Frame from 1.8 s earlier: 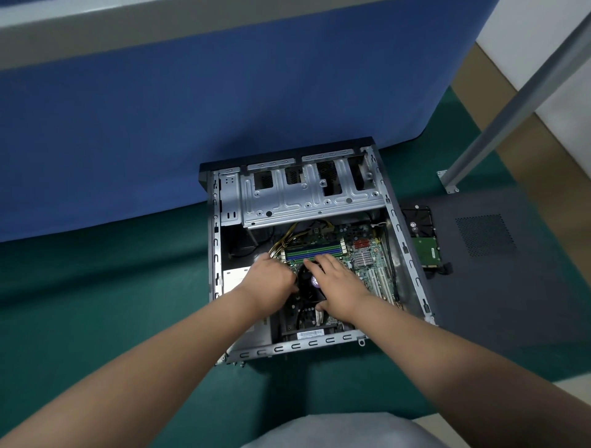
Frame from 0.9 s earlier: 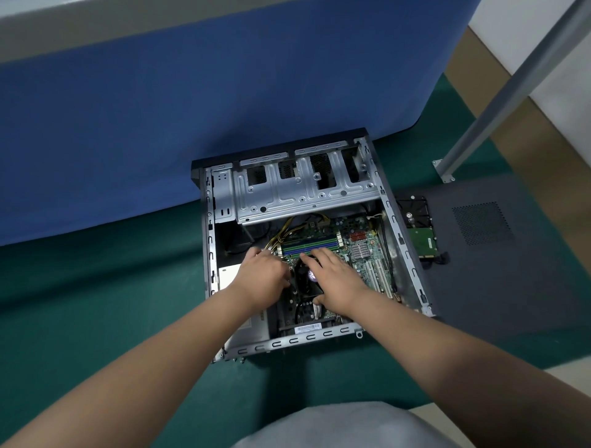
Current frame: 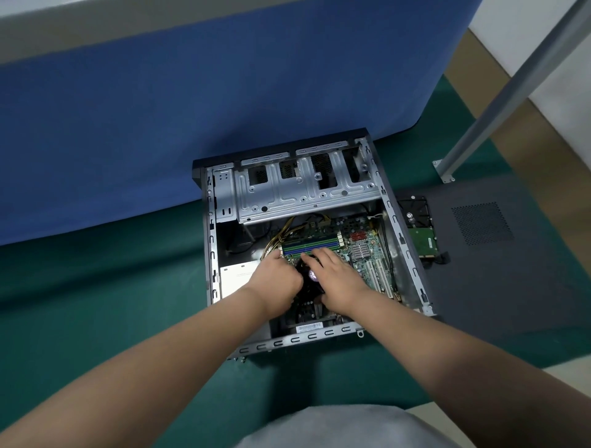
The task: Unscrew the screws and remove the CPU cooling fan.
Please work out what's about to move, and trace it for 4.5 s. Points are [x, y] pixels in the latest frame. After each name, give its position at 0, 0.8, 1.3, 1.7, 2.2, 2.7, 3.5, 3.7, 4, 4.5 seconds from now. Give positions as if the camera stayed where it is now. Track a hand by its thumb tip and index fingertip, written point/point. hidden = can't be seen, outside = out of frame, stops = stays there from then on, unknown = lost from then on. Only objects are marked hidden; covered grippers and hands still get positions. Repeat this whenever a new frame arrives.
left hand: [282, 285]/[284, 291] [305, 287]/[301, 279] [294, 285]/[295, 280] [294, 286]/[298, 276] [296, 278]/[293, 267] [294, 283]/[295, 281] [295, 286]/[299, 283] [287, 286]/[291, 286] [293, 286]/[293, 277] [297, 284]/[296, 281]

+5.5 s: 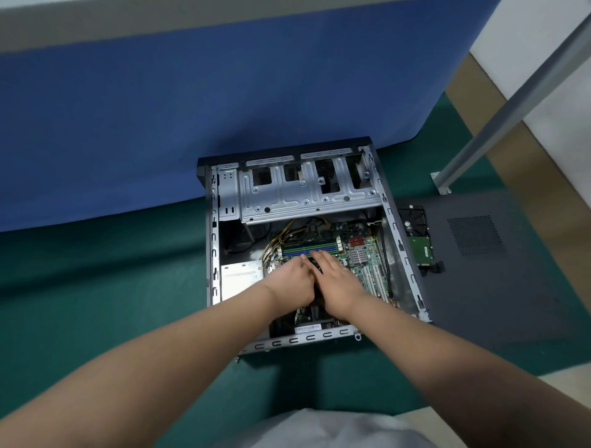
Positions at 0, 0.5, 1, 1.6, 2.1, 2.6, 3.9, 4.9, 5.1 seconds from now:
left hand: [298, 281]/[302, 277] [288, 283]/[291, 283] [295, 279]/[299, 273] [293, 287]/[290, 279] [289, 290]/[291, 290] [287, 289]/[293, 268] [287, 286]/[287, 284] [279, 261]/[281, 259] [277, 261]/[281, 259]
right hand: [329, 291]/[305, 248] [328, 292]/[303, 249] [323, 292]/[304, 249] [331, 291]/[304, 248] [331, 292]/[303, 249] [323, 291]/[304, 248] [321, 295]/[304, 250] [309, 297]/[304, 248] [309, 297]/[304, 249]

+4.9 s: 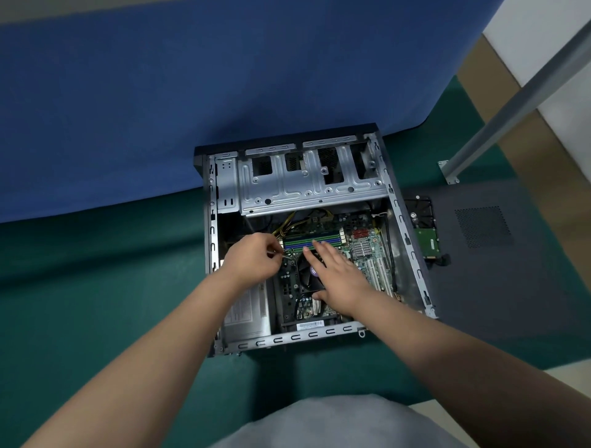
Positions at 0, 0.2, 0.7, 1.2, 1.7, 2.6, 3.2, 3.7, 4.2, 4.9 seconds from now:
left hand: [281, 254]/[283, 253] [279, 255]/[282, 252] [279, 255]/[282, 251] [282, 251]/[287, 259] [291, 249]/[293, 253] [281, 253]/[280, 242] [295, 250]/[292, 255] [290, 249]/[288, 243] [298, 253]/[298, 258] [305, 255]/[306, 253]

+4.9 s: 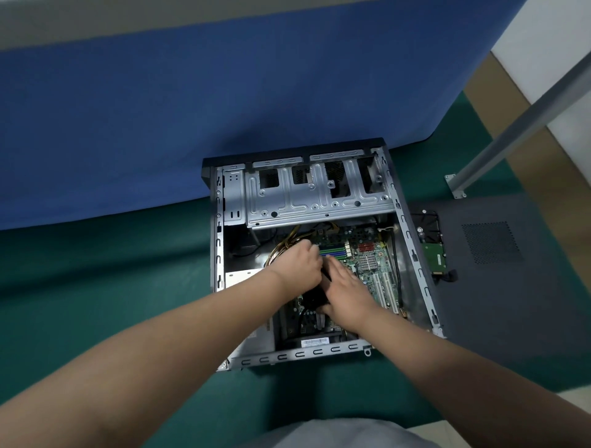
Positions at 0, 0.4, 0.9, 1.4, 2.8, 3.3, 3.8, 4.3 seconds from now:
left hand: [311, 269]/[311, 266] [296, 256]/[298, 257] [308, 263]/[308, 261] [289, 264]/[290, 261] [293, 262]/[301, 251] [294, 260]/[292, 268] [286, 270]/[281, 257] [301, 265]/[299, 270]

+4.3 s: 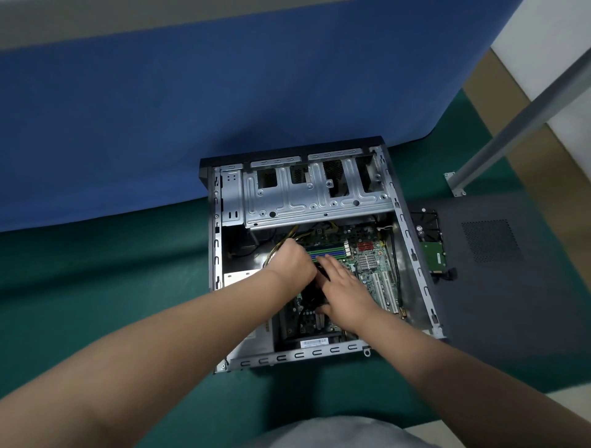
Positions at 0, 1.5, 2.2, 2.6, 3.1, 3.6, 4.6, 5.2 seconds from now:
small silver screwdriver: hidden hidden hidden [279, 257] [269, 238] stops
left hand: [300, 266]/[298, 271] [289, 263]/[286, 260] [294, 257]/[293, 256] [286, 260]/[277, 263] [261, 244]/[258, 255] stops
right hand: [318, 303]/[312, 264] [317, 304]/[311, 255] [323, 303]/[310, 259] [315, 306]/[310, 254] [307, 303]/[307, 256] [290, 275]/[286, 268] [284, 262]/[287, 265] [319, 276]/[312, 249]

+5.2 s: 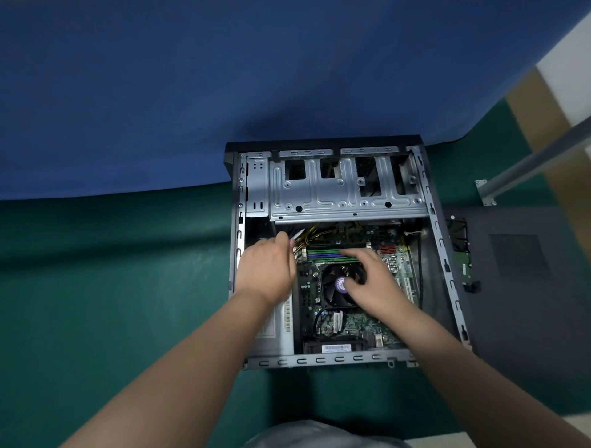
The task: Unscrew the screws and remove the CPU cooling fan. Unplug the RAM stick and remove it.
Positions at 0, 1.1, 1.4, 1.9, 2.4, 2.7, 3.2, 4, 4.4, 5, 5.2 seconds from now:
black CPU cooling fan with heatsink: [342, 285] [347, 284] [365, 303] [528, 322] [543, 268] [517, 247] [506, 247] stops
small silver screwdriver: [296, 236] [296, 236] [300, 238] [403, 283] [474, 264] [476, 265] [481, 260] [473, 308] [452, 325] hidden hidden
left hand: [289, 242]/[282, 253] [289, 242]/[282, 253] [293, 243]/[286, 254] [400, 294]/[399, 301] [472, 283]/[459, 267] [476, 283]/[458, 270] [480, 269]/[472, 270] [390, 285]/[376, 269] [324, 298]/[312, 271] [296, 285]/[291, 264] [298, 283]/[291, 268]
right hand: [343, 278]/[336, 249] [357, 295]/[337, 249] [378, 329]/[361, 272] [483, 328]/[545, 287] [517, 264]/[562, 252] [489, 250]/[534, 240] [497, 262]/[506, 237] [475, 316]/[469, 307] [464, 337]/[458, 336] [386, 303]/[381, 294] [353, 313]/[349, 308]

